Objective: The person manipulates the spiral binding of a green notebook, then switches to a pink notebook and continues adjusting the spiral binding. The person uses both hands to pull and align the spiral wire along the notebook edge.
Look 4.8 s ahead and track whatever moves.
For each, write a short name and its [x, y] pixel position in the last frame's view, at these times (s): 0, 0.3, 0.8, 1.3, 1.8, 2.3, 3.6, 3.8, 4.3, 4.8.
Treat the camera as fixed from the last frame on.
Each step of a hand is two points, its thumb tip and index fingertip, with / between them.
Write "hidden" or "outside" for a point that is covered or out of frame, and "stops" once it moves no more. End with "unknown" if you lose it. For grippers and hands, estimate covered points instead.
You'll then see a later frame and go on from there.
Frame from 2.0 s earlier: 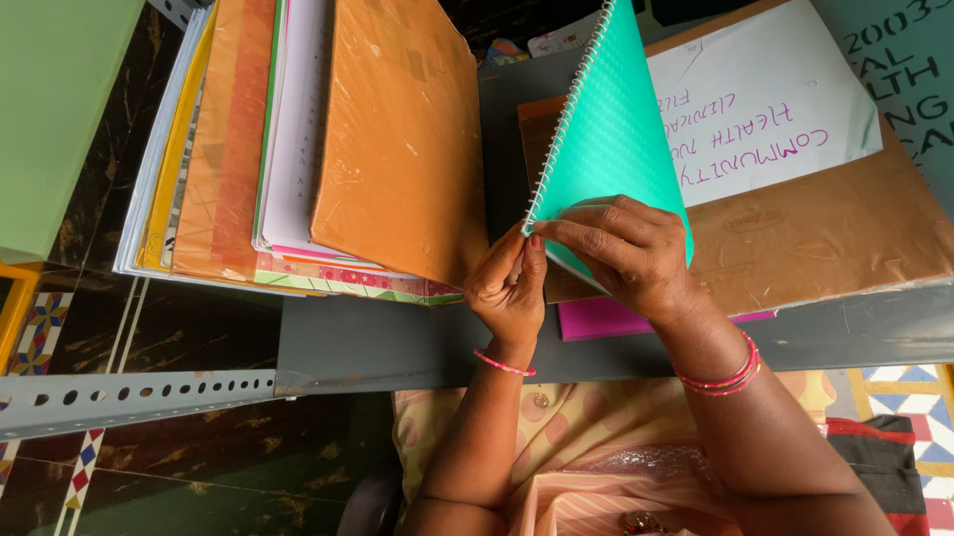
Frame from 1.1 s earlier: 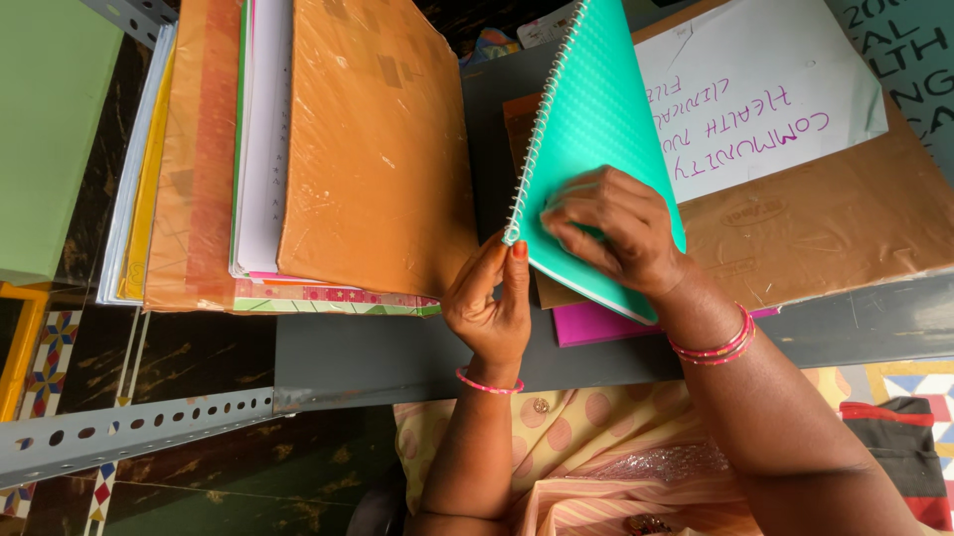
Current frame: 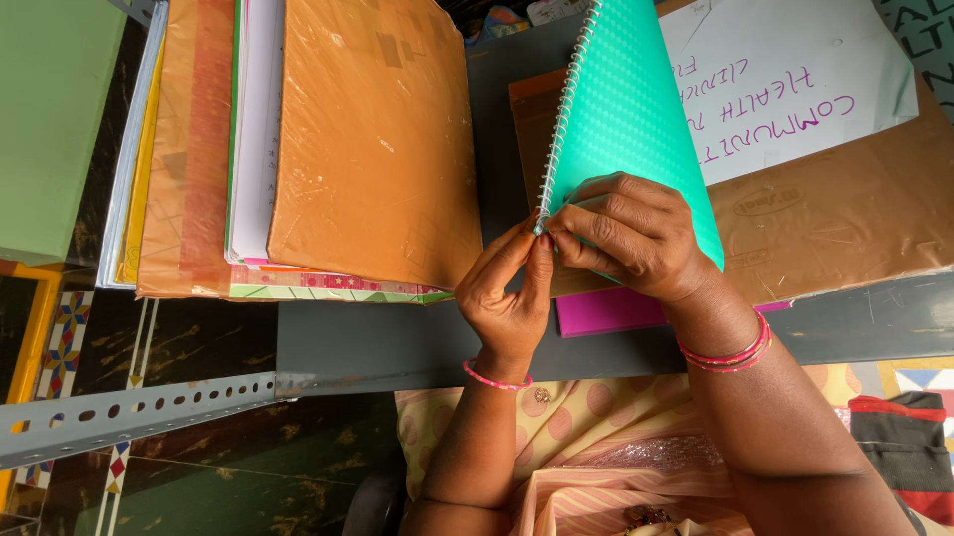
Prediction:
green spiral-bound notebook: [626, 127] [620, 130] [643, 118] [640, 110] [636, 113] [647, 115] [536, 151] [537, 150] [537, 152] [552, 152]
left hand: [542, 235]/[535, 213] [534, 232]/[525, 219] [546, 234]/[538, 217] [546, 234]/[541, 214] [542, 233]/[534, 218] [557, 242]/[547, 221] [536, 229]/[538, 191] [522, 230]/[543, 203] [536, 240]/[533, 227] [558, 254]/[543, 245]
right hand: [544, 231]/[561, 215] [556, 234]/[555, 212] [547, 247]/[546, 208] [554, 232]/[547, 203] [556, 241]/[545, 216] [564, 223]/[552, 206] [594, 253]/[590, 229] [588, 255]/[584, 235] [590, 259]/[581, 245] [583, 264]/[571, 242]

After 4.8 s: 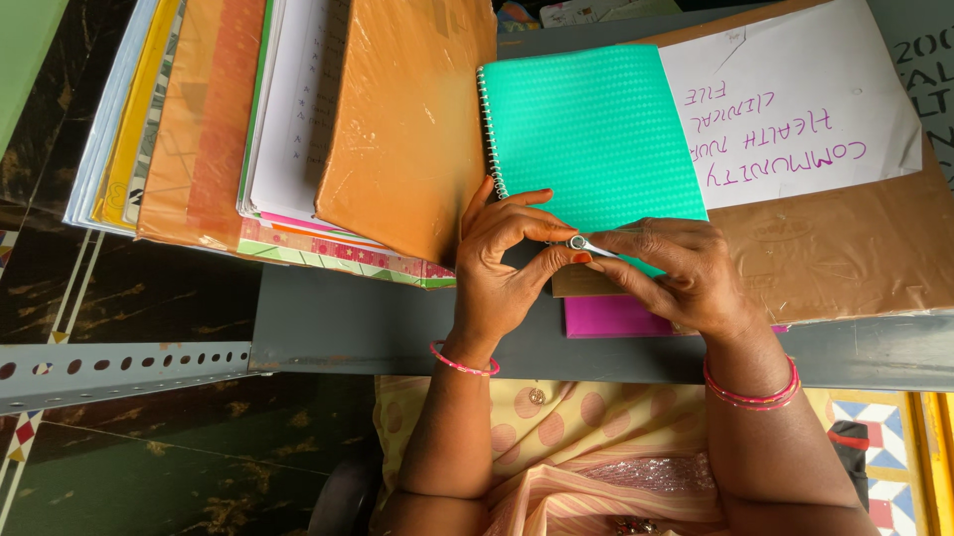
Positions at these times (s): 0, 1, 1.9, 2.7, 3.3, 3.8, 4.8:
left hand: [582, 250]/[569, 240] [570, 243]/[579, 235] [567, 244]/[579, 245] [576, 247]/[578, 241] [572, 246]/[573, 243] [574, 243]/[587, 229] [579, 252]/[581, 238]

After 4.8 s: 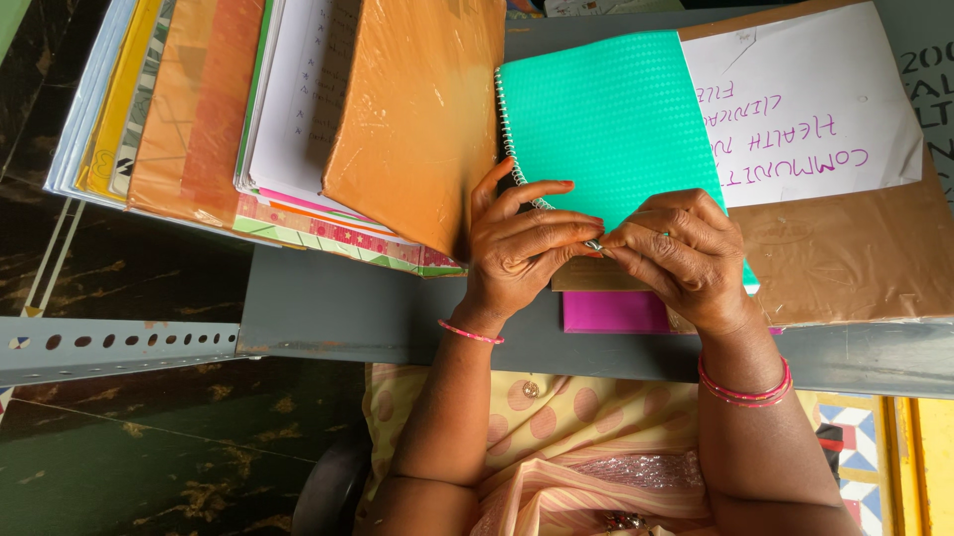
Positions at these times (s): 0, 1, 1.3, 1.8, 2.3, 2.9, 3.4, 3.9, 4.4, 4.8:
green spiral-bound notebook: [614, 143] [611, 146] [614, 145] [635, 150] [645, 151] [630, 153] [621, 153] stops
left hand: [595, 245]/[598, 231] [591, 246]/[589, 232] [590, 240]/[589, 223] [576, 224]/[598, 225] [588, 227]/[593, 220] [591, 233]/[588, 201] [581, 227]/[595, 214] [583, 230]/[587, 219] [592, 235]/[586, 218] [596, 238]/[593, 219]

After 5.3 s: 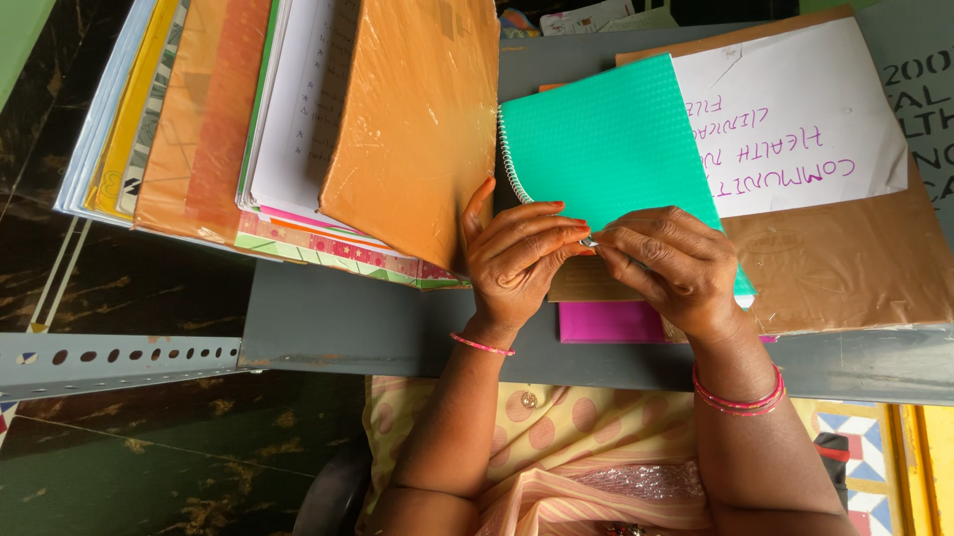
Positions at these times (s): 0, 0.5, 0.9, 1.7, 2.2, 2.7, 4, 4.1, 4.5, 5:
green spiral-bound notebook: [608, 164] [624, 161] [626, 160] [627, 157] [625, 159] [622, 163] [761, 301] [748, 300] [722, 299] [690, 306]
left hand: [587, 243]/[582, 232] [597, 253]/[581, 218] [593, 239]/[584, 215] [589, 235]/[596, 227] [588, 234]/[593, 229] [595, 241]/[597, 224] [592, 287]/[582, 268] [590, 298]/[574, 272] [583, 301]/[559, 268] [498, 246]/[488, 217]
right hand: [601, 253]/[610, 233] [609, 259]/[610, 239] [608, 246]/[628, 212] [607, 254]/[627, 229] [606, 255]/[622, 230] [608, 251]/[634, 228] outside outside [916, 198]/[938, 191] [945, 225]/outside

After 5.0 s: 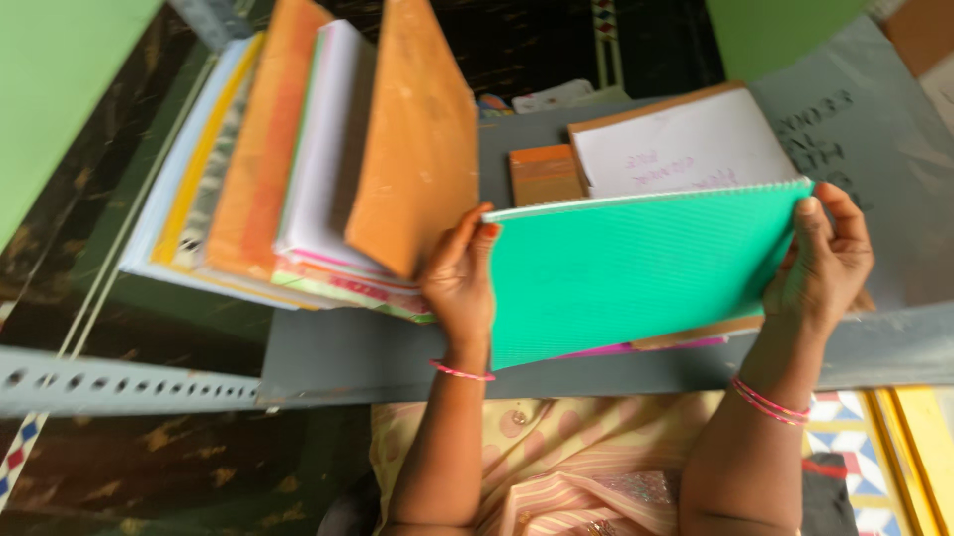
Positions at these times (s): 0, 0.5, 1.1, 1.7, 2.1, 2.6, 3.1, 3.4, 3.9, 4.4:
green spiral-bound notebook: [638, 271] [644, 259] [646, 310] [647, 306] [617, 301] [620, 310] [638, 322] [644, 325] stops
left hand: [489, 226]/[481, 205] [475, 215]/[466, 189] [481, 230]/[480, 215] [465, 225]/[461, 213] [457, 216]/[453, 202] [461, 217]/[461, 203] [454, 229]/[454, 221] [464, 234]/[463, 225] stops
right hand: [806, 200]/[821, 190] [840, 238]/[867, 217] [847, 246]/[824, 235] [841, 277]/[821, 259] [826, 286]/[809, 239] [826, 265]/[795, 249] [814, 265]/[789, 261] [816, 262]/[795, 265] [826, 283]/[805, 281] [825, 266]/[813, 270]

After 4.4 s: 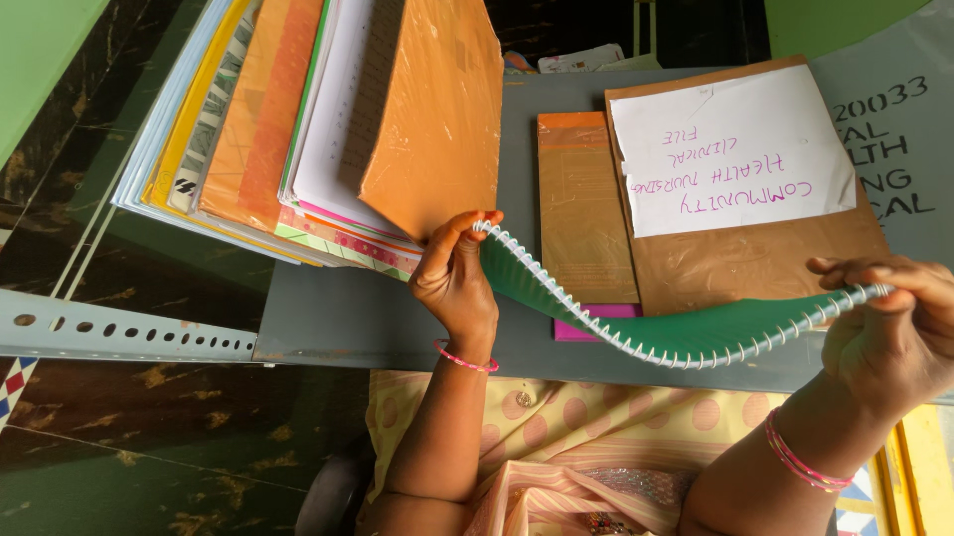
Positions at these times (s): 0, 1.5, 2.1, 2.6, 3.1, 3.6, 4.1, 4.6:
green spiral-bound notebook: [678, 338] [645, 285] [745, 222] [735, 245] stops
small brown-covered notebook: [584, 208] [584, 208] [584, 208] [584, 208] [561, 247] [546, 231] [534, 222] [573, 230]
left hand: [475, 220]/[478, 212] [541, 201]/[509, 162] [546, 244]/[525, 214] [559, 284]/[534, 243] [545, 260]/[523, 224] [547, 262]/[529, 214] [523, 247]/[532, 206] [517, 240]/[531, 206]
right hand: [889, 286]/[870, 288] [758, 252]/[759, 249] [892, 271]/[867, 268] [771, 305]/[789, 290] [655, 350]/[669, 324] [548, 369]/[558, 324] [561, 320]/[584, 276] [632, 247]/[641, 276]

